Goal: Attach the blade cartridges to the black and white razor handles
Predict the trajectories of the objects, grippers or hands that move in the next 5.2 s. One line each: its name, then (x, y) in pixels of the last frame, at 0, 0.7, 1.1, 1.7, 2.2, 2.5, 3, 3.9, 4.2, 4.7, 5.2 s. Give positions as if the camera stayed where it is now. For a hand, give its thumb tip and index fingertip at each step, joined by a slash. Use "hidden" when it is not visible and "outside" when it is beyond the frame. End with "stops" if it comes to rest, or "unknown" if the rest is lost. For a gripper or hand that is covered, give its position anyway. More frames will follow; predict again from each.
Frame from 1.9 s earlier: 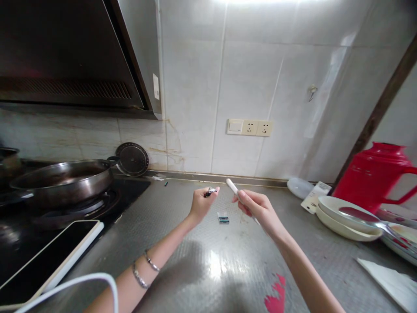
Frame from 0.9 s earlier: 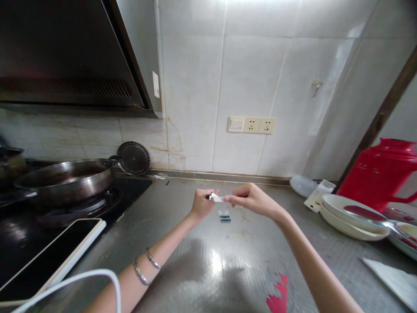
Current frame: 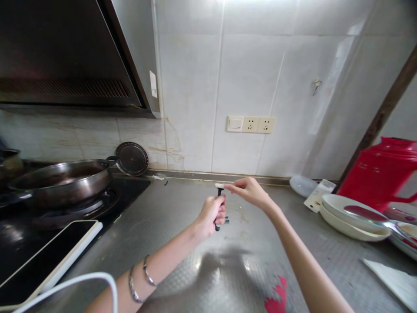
black and silver razor handle: (218, 207) (203, 190) (200, 187) (204, 192) (211, 206) (211, 208) (210, 206) (205, 197) (203, 195) (208, 192) (222, 200)
white toothbrush: (238, 189) (248, 182) (233, 183) (212, 241) stops
green and black blade cartridge: (222, 218) (222, 218) (222, 218) (222, 218) (222, 218) (224, 217) (223, 217) (222, 194) (220, 191) (224, 183) (222, 181)
left hand: (228, 194)/(222, 202) (214, 178)/(207, 187) (211, 176)/(205, 184) (216, 181)/(210, 190) (223, 199)/(215, 205) (224, 203)/(217, 208) (224, 201)/(216, 207) (219, 193)/(216, 195) (217, 190)/(215, 193) (210, 184)/(217, 187) (229, 201)/(228, 198)
right hand: (229, 185)/(239, 196) (240, 180)/(240, 185) (233, 180)/(233, 190) (217, 224)/(216, 230) (227, 213)/(224, 215) (226, 217)/(222, 216) (227, 216)/(223, 218) (225, 196)/(221, 197) (227, 194)/(222, 192) (230, 185)/(226, 183) (229, 184)/(225, 181)

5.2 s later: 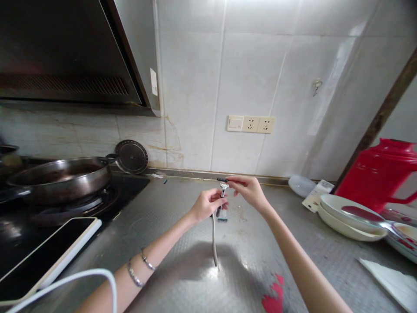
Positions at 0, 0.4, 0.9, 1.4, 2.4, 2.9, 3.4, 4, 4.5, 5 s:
black and silver razor handle: (221, 199) (219, 199) (219, 200) (218, 199) (204, 198) (207, 204) (202, 223) (200, 224) stops
green and black blade cartridge: (222, 179) (221, 182) (221, 183) (220, 182) (205, 180) (207, 187) (200, 209) stops
left hand: (228, 200)/(227, 197) (227, 198)/(225, 195) (226, 200)/(225, 197) (226, 198)/(224, 196) (214, 192)/(204, 193) (213, 195)/(206, 201) (202, 190)/(197, 197) (202, 194)/(198, 200) (170, 183)/(166, 184) (166, 183)/(162, 184)
right hand: (229, 183)/(225, 180) (228, 184)/(224, 181) (229, 186)/(225, 184) (227, 186)/(223, 182) (203, 208)/(208, 219) (207, 213)/(210, 223) (204, 230)/(209, 238) (203, 230)/(209, 238) (222, 196)/(225, 205) (233, 184)/(234, 193)

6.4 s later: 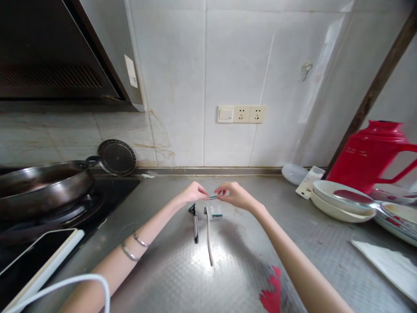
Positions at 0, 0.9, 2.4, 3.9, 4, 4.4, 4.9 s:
black and silver razor handle: (195, 225) (195, 225) (195, 225) (267, 223) (268, 225) (272, 232) (279, 239)
white toothbrush: (208, 235) (208, 235) (208, 235) (209, 240) (209, 240) (210, 240) (231, 234)
green and black blade cartridge: (192, 208) (192, 208) (192, 208) (256, 205) (257, 207) (258, 208) (259, 210)
green and black blade cartridge: (213, 197) (217, 207) hidden (218, 215) stops
left hand: (209, 199)/(210, 199) (215, 219)/(216, 201) (197, 191)/(198, 191) (209, 238)/(201, 242) unknown
right hand: (219, 197)/(215, 195) (225, 207)/(222, 208) (207, 212)/(212, 221) (263, 220)/(268, 228) (265, 222)/(270, 230) (265, 219)/(269, 226) (232, 214)/(237, 226)

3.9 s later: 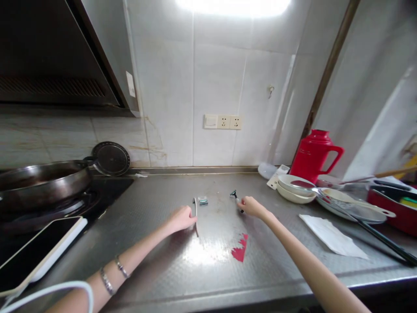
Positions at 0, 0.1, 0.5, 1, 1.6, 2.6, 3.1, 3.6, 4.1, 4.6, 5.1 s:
white toothbrush: (196, 217) (196, 217) (197, 216) (212, 209) (246, 204) (249, 209) (249, 213) stops
clear plastic cartridge case: (203, 201) (203, 201) (203, 201) (203, 201) (205, 201) (203, 200) (225, 204) (243, 197) (254, 201) hidden hidden
green and black blade cartridge: (203, 201) (203, 201) (203, 201) (203, 201) (205, 201) (203, 200) (225, 203) (243, 197) (254, 201) hidden hidden
right hand: (239, 204)/(242, 210) (240, 205)/(244, 211) (240, 203)/(243, 208) (214, 199)/(218, 208) (241, 197)/(245, 206) (243, 197)/(248, 202) (230, 215)/(224, 200) (247, 204)/(242, 194) (257, 207)/(251, 197) (247, 204)/(251, 210) (247, 208)/(249, 214)

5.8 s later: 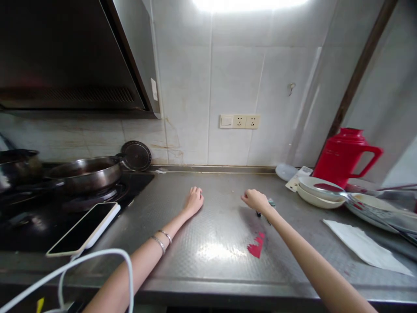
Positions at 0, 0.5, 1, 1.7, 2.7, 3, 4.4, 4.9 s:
black and silver razor handle: (259, 214) (259, 214) (259, 214) (259, 214) (259, 214) (255, 204) (220, 190) (214, 198)
green and black blade cartridge: (250, 195) (250, 195) (250, 195) (250, 195) (250, 195) (249, 195) (214, 184) (210, 188)
left hand: (201, 196)/(203, 195) (199, 197)/(198, 201) (199, 199)/(199, 202) (200, 200)/(199, 203) (200, 199)/(199, 203) (200, 199)/(200, 203) (219, 190)/(218, 201) (215, 194)/(214, 204)
right hand: (243, 196)/(247, 201) (223, 201)/(225, 207) (223, 201)/(225, 207) (223, 201)/(225, 207) (252, 193)/(257, 200) (255, 202)/(260, 208) (224, 195)/(226, 197) (218, 203)/(220, 202)

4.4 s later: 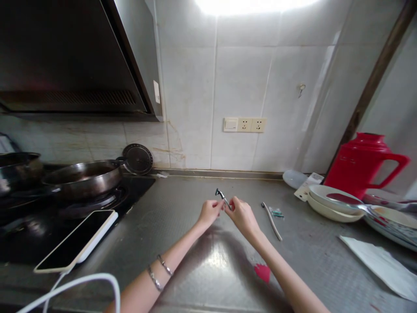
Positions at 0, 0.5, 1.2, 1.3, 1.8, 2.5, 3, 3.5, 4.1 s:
black and silver razor handle: (225, 201) (218, 210) (201, 210) (200, 210) (201, 211) (206, 210) stops
white toothbrush: (272, 221) (272, 221) (272, 221) (272, 221) (272, 220) (231, 213) (217, 216) stops
green and black blade cartridge: (217, 192) (214, 196) (202, 197) (201, 198) (201, 198) (205, 198) stops
left hand: (223, 200)/(221, 212) (218, 204)/(218, 215) (203, 206)/(200, 209) (203, 206)/(200, 210) (204, 207)/(199, 213) (207, 208)/(203, 211) (208, 209)/(204, 212) (201, 202)/(196, 209) (209, 200)/(205, 208)
right hand: (228, 206)/(230, 208) (222, 215)/(224, 214) (252, 217)/(256, 224) (258, 216)/(262, 224) (273, 224)/(277, 230) (233, 219)/(236, 225) (216, 220)/(218, 222) (261, 211)/(255, 205) (287, 219)/(277, 206)

